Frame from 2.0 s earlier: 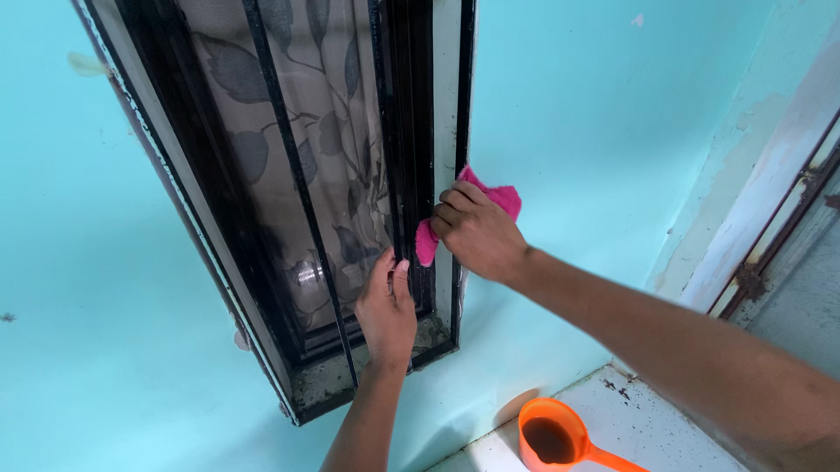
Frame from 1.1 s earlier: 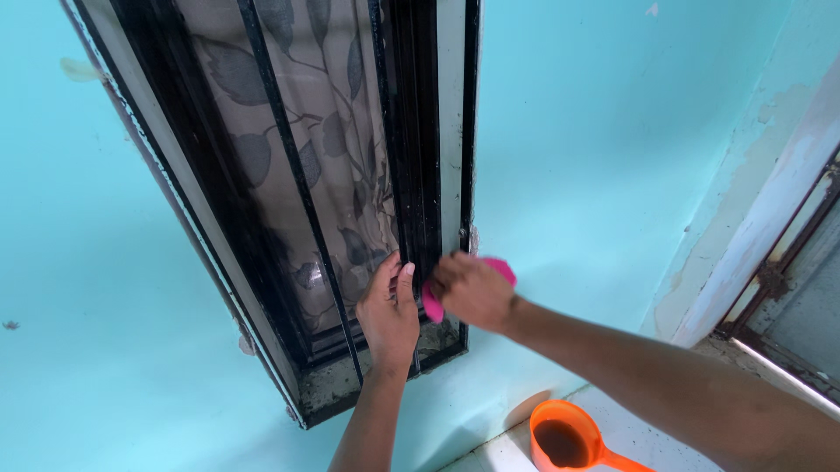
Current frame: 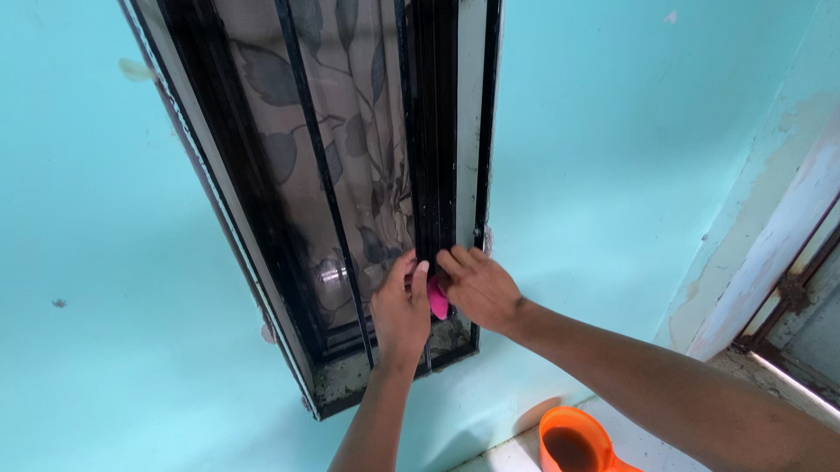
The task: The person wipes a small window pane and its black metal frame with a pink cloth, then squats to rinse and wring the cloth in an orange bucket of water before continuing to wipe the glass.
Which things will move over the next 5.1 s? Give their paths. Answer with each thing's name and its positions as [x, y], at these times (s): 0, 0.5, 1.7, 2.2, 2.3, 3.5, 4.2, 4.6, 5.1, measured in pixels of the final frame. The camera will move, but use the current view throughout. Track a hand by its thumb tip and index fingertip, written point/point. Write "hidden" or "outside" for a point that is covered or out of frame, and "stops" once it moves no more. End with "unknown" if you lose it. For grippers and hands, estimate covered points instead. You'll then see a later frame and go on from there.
pink cloth: [440, 296] [432, 244] [421, 194] [426, 262] [422, 211] [378, 248] [384, 234] [393, 219] [386, 223]
left hand: [423, 265]/[414, 250] [297, 262]/[302, 252] [360, 234]/[334, 195] [357, 234]/[333, 195] [358, 234]/[332, 196] [342, 236]/[334, 195] [340, 235]/[328, 199] [355, 233]/[330, 199] [347, 237]/[334, 197]
right hand: [459, 287]/[457, 279] [445, 221]/[445, 213] [420, 224]/[422, 197] [423, 279]/[425, 260] [414, 242]/[421, 215] [394, 268]/[374, 260] [382, 259]/[382, 240] [376, 229]/[389, 221] [369, 225]/[384, 222]

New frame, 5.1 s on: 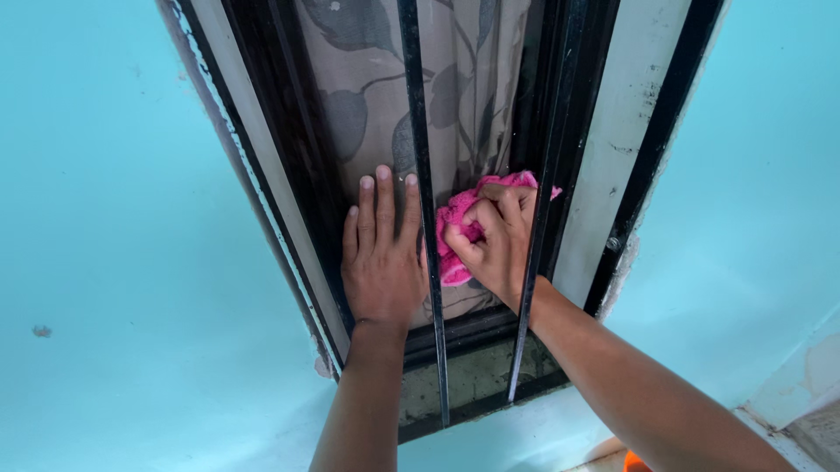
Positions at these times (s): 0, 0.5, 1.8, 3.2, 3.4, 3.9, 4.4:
pink cloth: [475, 220] [486, 192] [535, 103] [525, 276] [527, 264] [513, 294] [508, 231]
right hand: [451, 221]/[472, 219] [466, 193]/[480, 187] [520, 149]/[520, 118] [518, 299]/[529, 264] [532, 289]/[526, 278] [521, 309]/[514, 290] [512, 232]/[523, 220]

